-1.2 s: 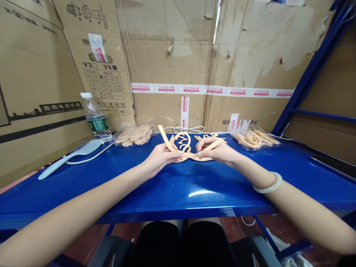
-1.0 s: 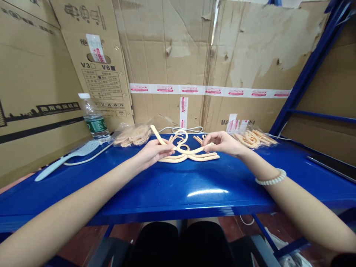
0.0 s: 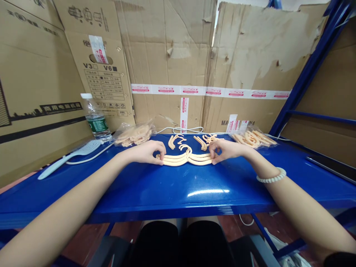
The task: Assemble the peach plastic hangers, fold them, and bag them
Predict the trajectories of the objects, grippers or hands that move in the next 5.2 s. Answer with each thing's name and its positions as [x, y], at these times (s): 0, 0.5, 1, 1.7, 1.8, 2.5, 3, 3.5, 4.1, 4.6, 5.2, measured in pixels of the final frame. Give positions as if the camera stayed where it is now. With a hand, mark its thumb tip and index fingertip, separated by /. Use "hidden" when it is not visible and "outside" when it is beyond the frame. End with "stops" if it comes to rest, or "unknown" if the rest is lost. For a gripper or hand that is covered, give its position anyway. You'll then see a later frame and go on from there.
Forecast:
left hand: [164, 163]/[161, 162] [164, 160]/[161, 160] [163, 159]/[161, 159] [165, 152]/[165, 152] [162, 146]/[163, 147] [156, 141]/[158, 145] [155, 141]/[157, 145] [157, 142]/[158, 145] [155, 143]/[158, 147] [159, 144]/[160, 146] [158, 145]/[160, 146]
right hand: [212, 164]/[213, 161] [211, 162]/[215, 158] [215, 160]/[215, 156] [211, 150]/[211, 150] [210, 144]/[211, 146] [218, 137]/[213, 137] stops

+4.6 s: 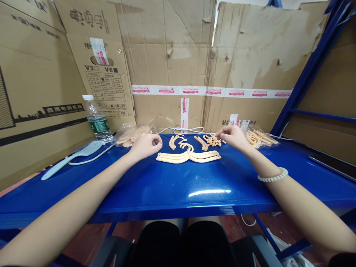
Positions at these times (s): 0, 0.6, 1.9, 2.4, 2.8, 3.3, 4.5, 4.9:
peach hanger arm: [171, 142] [171, 142] [171, 142] [169, 141] [168, 140] [166, 137] [162, 136] [166, 139]
peach hanger hook: [181, 137] [181, 137] [181, 137] [181, 136] [181, 136] [179, 130] [196, 126] [199, 129]
left hand: [160, 144]/[161, 146] [159, 145]/[161, 147] [165, 147]/[170, 146] [166, 147]/[172, 146] [169, 150]/[170, 147] [167, 139]/[171, 139] [180, 144]/[168, 143] [183, 147]/[172, 147]
right hand: [222, 136]/[216, 138] [219, 136]/[215, 137] [200, 132]/[198, 134] [180, 139]/[182, 137] [180, 139]/[181, 137] [182, 139]/[184, 137] [190, 137]/[192, 143] [189, 143]/[192, 142]

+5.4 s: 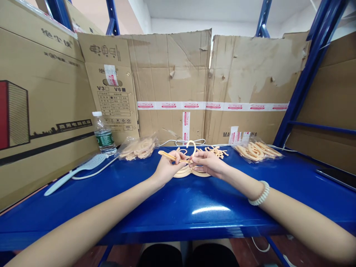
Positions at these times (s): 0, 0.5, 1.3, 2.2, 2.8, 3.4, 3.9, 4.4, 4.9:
peach hanger hook: [194, 145] [197, 145] [196, 147] [196, 150] [196, 151] [197, 151] [195, 149] [188, 148] [183, 146]
left hand: [187, 163]/[176, 165] [188, 164]/[179, 168] [188, 164]/[179, 168] [191, 167]/[181, 170] [191, 168]/[181, 169] [191, 168]/[181, 168] [188, 164]/[179, 152] [190, 165]/[184, 158] [187, 161]/[183, 157]
right hand: [192, 159]/[193, 159] [189, 160]/[194, 160] [190, 161]/[193, 160] [190, 166]/[195, 162] [190, 167]/[194, 163] [190, 166]/[194, 163] [189, 162]/[193, 162] [195, 151]/[194, 156] [205, 161]/[203, 161]

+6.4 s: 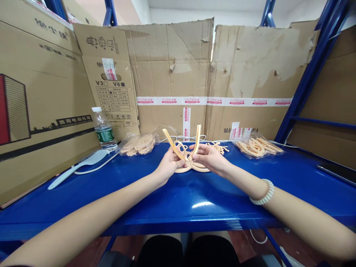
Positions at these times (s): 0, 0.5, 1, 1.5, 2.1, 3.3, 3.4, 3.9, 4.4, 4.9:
peach hanger arm: [174, 148] [174, 148] [172, 150] [172, 149] [169, 147] [178, 165] stops
peach hanger hook: [181, 146] [182, 147] [181, 147] [188, 142] [189, 136] [190, 154] stops
peach hanger arm: [197, 144] [198, 144] [194, 146] [201, 144] [204, 151] [205, 164] stops
left hand: [192, 162]/[181, 152] [192, 164]/[182, 152] [190, 164]/[180, 154] [189, 158]/[178, 152] [169, 149]/[167, 146] [168, 175]/[166, 173] [169, 175]/[166, 173] [169, 174]/[166, 172] [167, 173]/[165, 171] [167, 171]/[165, 169]
right hand: [191, 157]/[190, 149] [190, 161]/[189, 152] [187, 164]/[188, 158] [190, 157]/[193, 152] [210, 152]/[212, 150] [219, 173]/[218, 170] [219, 173]/[219, 170] [220, 173]/[219, 169] stops

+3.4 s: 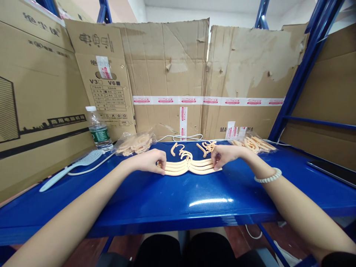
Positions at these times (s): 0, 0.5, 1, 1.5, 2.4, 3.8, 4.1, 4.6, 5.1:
left hand: [166, 174]/[163, 172] [165, 173]/[163, 171] [164, 172]/[162, 170] [163, 170]/[162, 169] [164, 168]/[161, 168] [165, 159]/[170, 156] [166, 154]/[173, 149] [166, 153]/[173, 150] [171, 155]/[172, 152]
right hand: [215, 172]/[215, 169] [216, 171]/[215, 167] [216, 170]/[216, 166] [215, 169]/[216, 165] [212, 165]/[217, 162] [211, 158]/[214, 157] [208, 155]/[210, 156] [190, 146]/[182, 145] [185, 146]/[182, 148]

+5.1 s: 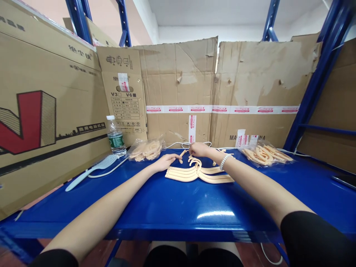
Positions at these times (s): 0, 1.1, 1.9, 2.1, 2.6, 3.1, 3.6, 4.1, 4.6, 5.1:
peach hanger arm: [181, 156] [192, 153] [194, 153] [191, 149] [180, 155] [179, 160] [181, 164] stops
peach hanger hook: [190, 154] [205, 160] [210, 142] [212, 141] [206, 153] [203, 156] stops
left hand: [180, 162]/[182, 159] [184, 154]/[185, 155] [187, 166]/[191, 155] [189, 164]/[192, 156] [196, 166]/[184, 166] [197, 170]/[189, 167] [198, 172]/[190, 171] stops
right hand: [194, 154]/[191, 155] [204, 158]/[203, 157] [206, 156]/[209, 138] [207, 155]/[206, 144] [201, 164]/[200, 165] [199, 165]/[200, 166] [197, 167]/[201, 168] [197, 169]/[202, 168] stops

